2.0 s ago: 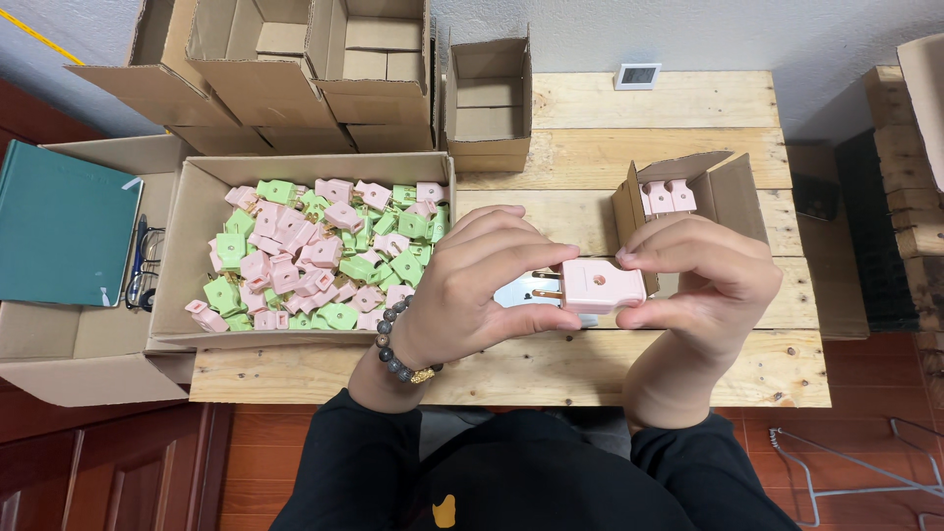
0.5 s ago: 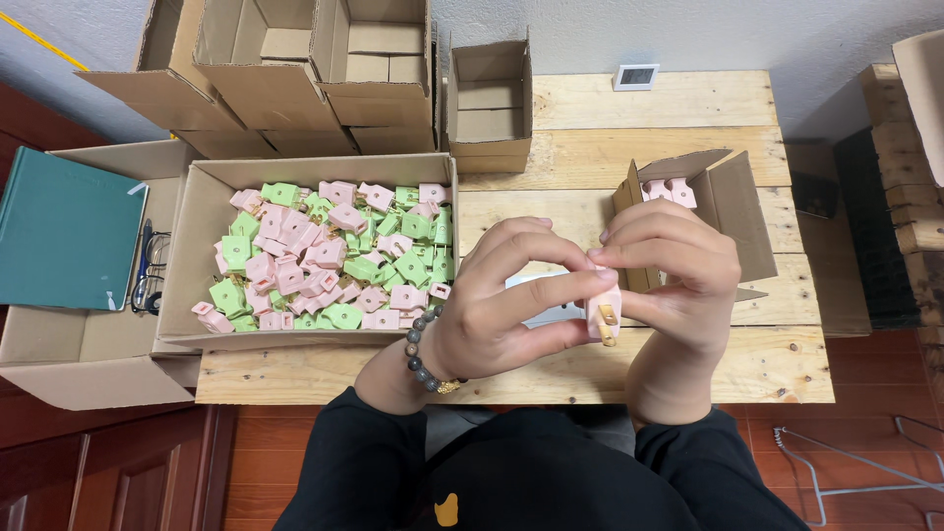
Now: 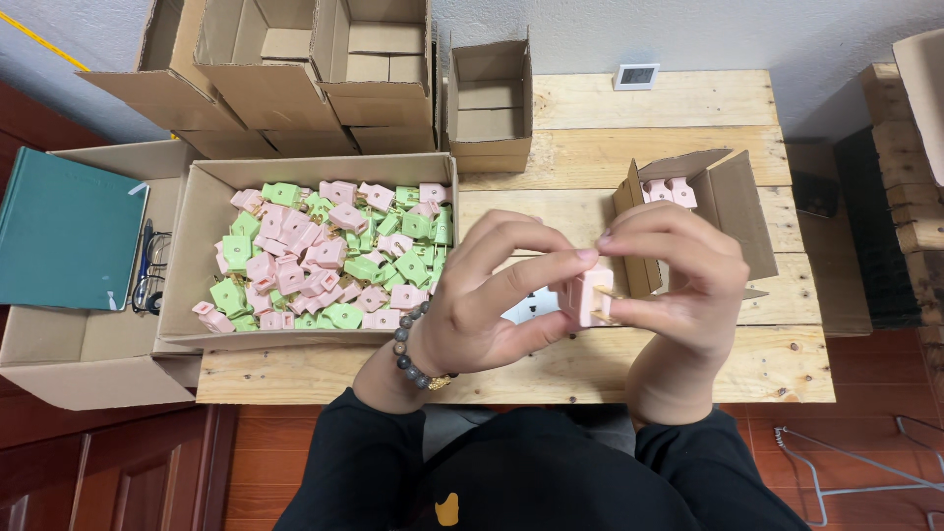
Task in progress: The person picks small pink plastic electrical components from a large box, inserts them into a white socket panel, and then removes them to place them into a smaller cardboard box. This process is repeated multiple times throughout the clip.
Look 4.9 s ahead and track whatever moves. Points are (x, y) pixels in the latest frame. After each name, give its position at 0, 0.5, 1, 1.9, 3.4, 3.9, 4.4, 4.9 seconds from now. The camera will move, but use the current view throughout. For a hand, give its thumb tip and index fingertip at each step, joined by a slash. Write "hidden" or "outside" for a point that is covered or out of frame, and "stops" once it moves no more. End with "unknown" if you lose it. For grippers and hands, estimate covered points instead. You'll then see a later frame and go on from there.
pink two-prong plug: (587, 296) (574, 281) (578, 286) (593, 283) (590, 272) stops
left hand: (576, 318)/(587, 256) (581, 305)/(563, 241) (586, 328)/(562, 259) (579, 286)/(583, 248) (566, 272)/(561, 264) (593, 317)/(599, 287) (599, 311)/(592, 275) (579, 309)/(554, 255)
right hand: (595, 309)/(605, 243) (593, 302)/(611, 253) (593, 324)/(605, 266) (587, 304)/(611, 269) (604, 283)/(619, 264) (608, 271)/(591, 245) (623, 257)/(586, 235) (620, 299)/(615, 241)

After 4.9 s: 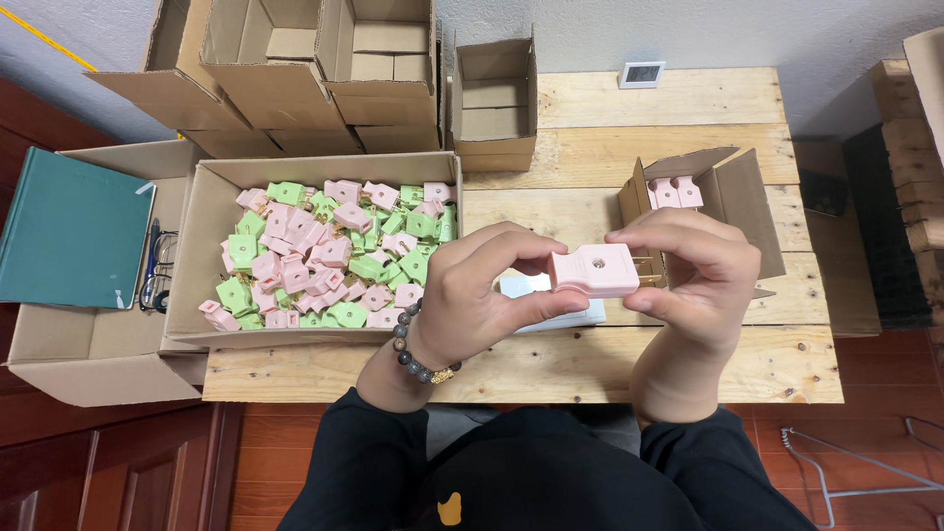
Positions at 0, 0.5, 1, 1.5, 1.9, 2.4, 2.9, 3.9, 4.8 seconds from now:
pink two-prong plug: (596, 270) (593, 271) (603, 268) (590, 274) (601, 278) (582, 265) (585, 266) (567, 278) hidden
left hand: (583, 307)/(558, 253) (564, 269)/(581, 224) (574, 293)/(573, 246) (595, 301)/(604, 257) (595, 293)/(600, 237) (579, 280)/(587, 228) (582, 292)/(565, 222) (582, 293)/(575, 257) (587, 302)/(573, 279)
right hand: (624, 297)/(620, 239) (595, 306)/(618, 256) (613, 305)/(628, 239) (572, 281)/(589, 236) (574, 290)/(589, 245) (607, 292)/(618, 252) (603, 286)/(620, 243) (552, 325)/(584, 265) (558, 318)/(577, 267)

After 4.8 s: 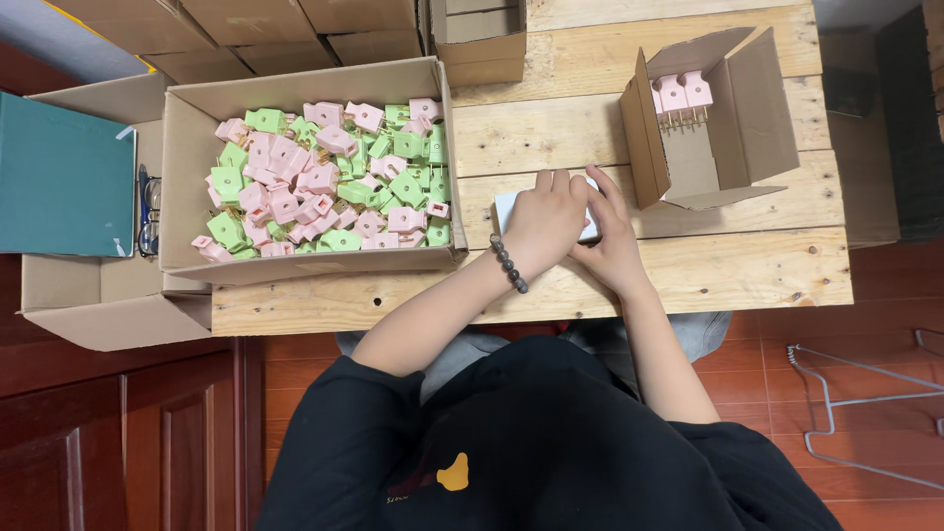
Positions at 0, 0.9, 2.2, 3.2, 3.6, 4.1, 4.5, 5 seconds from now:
pink two-prong plug: hidden (562, 182) hidden (560, 239) (700, 196) (678, 160) (669, 179) (669, 177)
left hand: (586, 221)/(570, 197) (563, 191)/(577, 171) (536, 228)/(537, 208) (574, 247)/(578, 220) (597, 285)/(581, 240) (551, 264)/(545, 236) (535, 255)/(531, 226) (478, 246)/(470, 219)
right hand: (555, 238)/(573, 182) (545, 243)/(567, 187) (546, 240)/(568, 181) (596, 236)/(587, 209) (695, 199)/(688, 202) (669, 160)/(672, 154) (666, 180)/(661, 150) (664, 167)/(678, 137)

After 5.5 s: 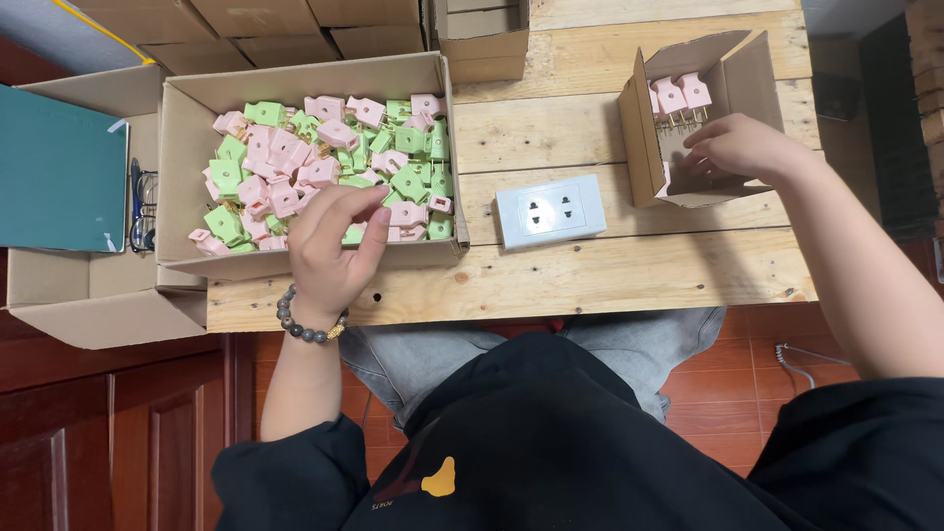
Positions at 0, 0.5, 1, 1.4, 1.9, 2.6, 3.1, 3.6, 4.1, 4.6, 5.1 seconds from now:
pink two-prong plug: (419, 122) (419, 122) (419, 122) (405, 112) (382, 96) (591, 174) (595, 180) (604, 173) (593, 178) (601, 157) (602, 148)
left hand: (383, 209)/(383, 193) (376, 203)/(377, 191) (381, 159)/(396, 151) (428, 131)/(419, 118) (389, 94)/(388, 89) (570, 197)/(562, 150) (570, 185)/(575, 138) (577, 207)/(559, 130) (572, 174)/(593, 126) (572, 188)/(556, 103) (576, 171)/(568, 98)
right hand: (697, 150)/(682, 150) (675, 141)/(665, 147) (671, 140)/(669, 153) (666, 127)/(674, 111) (676, 150)/(669, 110) (604, 202)/(625, 147) (605, 217)/(629, 161) (613, 220)/(637, 149) (584, 211)/(599, 161) (613, 192)/(632, 137) (602, 182)/(639, 119)

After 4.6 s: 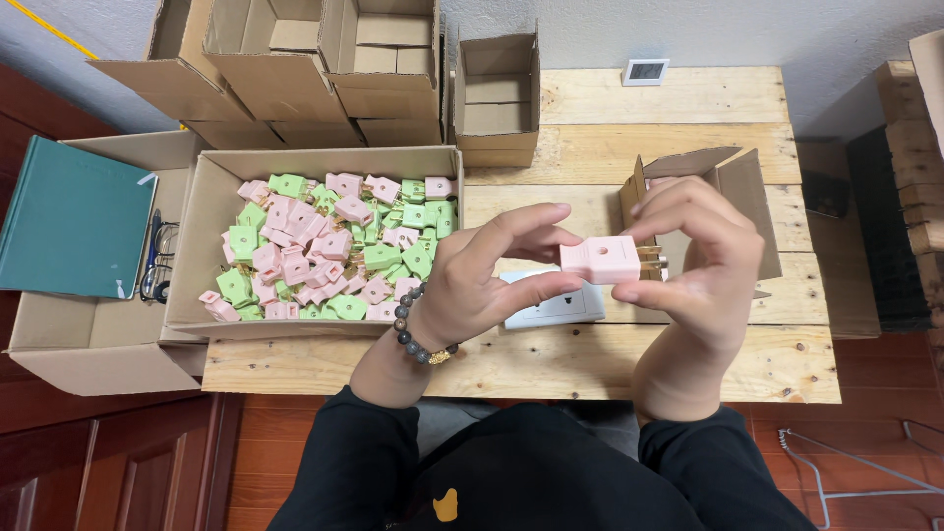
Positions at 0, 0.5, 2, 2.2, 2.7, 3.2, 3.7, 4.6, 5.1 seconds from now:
pink two-prong plug: (600, 260) (601, 253) (581, 263) (588, 267) (589, 272) (592, 268) (593, 277) (588, 277) (597, 289)
left hand: (572, 287)/(559, 210) (575, 273)/(570, 212) (580, 273)/(574, 239) (584, 292)/(568, 235) (585, 292)/(569, 250) (578, 285)/(572, 237) (578, 305)/(560, 247) (562, 265)/(575, 235) (583, 311)/(584, 284)
right hand: (611, 291)/(630, 239) (600, 278)/(637, 225) (611, 299)/(636, 239) (607, 282)/(622, 240) (608, 291)/(627, 256) (602, 297)/(635, 257) (601, 318)/(622, 266) (603, 282)/(638, 278) (566, 286)/(584, 268)

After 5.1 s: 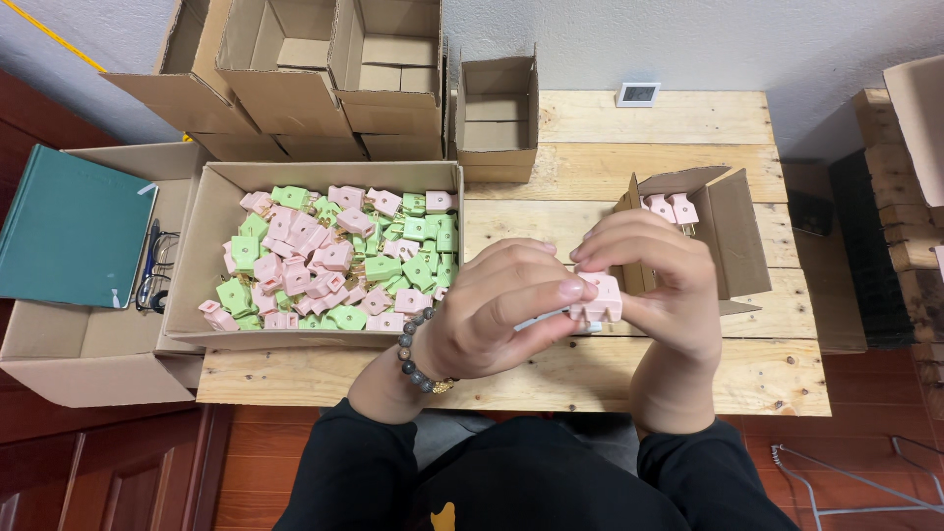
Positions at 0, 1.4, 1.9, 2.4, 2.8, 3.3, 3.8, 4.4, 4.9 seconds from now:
pink two-prong plug: (596, 296) (593, 298) (606, 293) (602, 290) (592, 299) (558, 285) (572, 290) (576, 297) (570, 280)
left hand: (583, 316)/(585, 289) (576, 289)/(596, 273) (580, 309)/(597, 271) (578, 309)/(578, 251) (571, 319)/(579, 258) (567, 298)/(569, 268) (578, 301)/(576, 280) (582, 313)/(575, 278) (590, 296)/(574, 270)
right hand: (566, 293)/(583, 276) (579, 306)/(616, 294) (589, 311)/(628, 275) (596, 326)/(638, 271) (586, 329)/(639, 279) (579, 318)/(596, 280) (550, 324)/(583, 274) (549, 331)/(582, 283) (547, 334)/(580, 285)

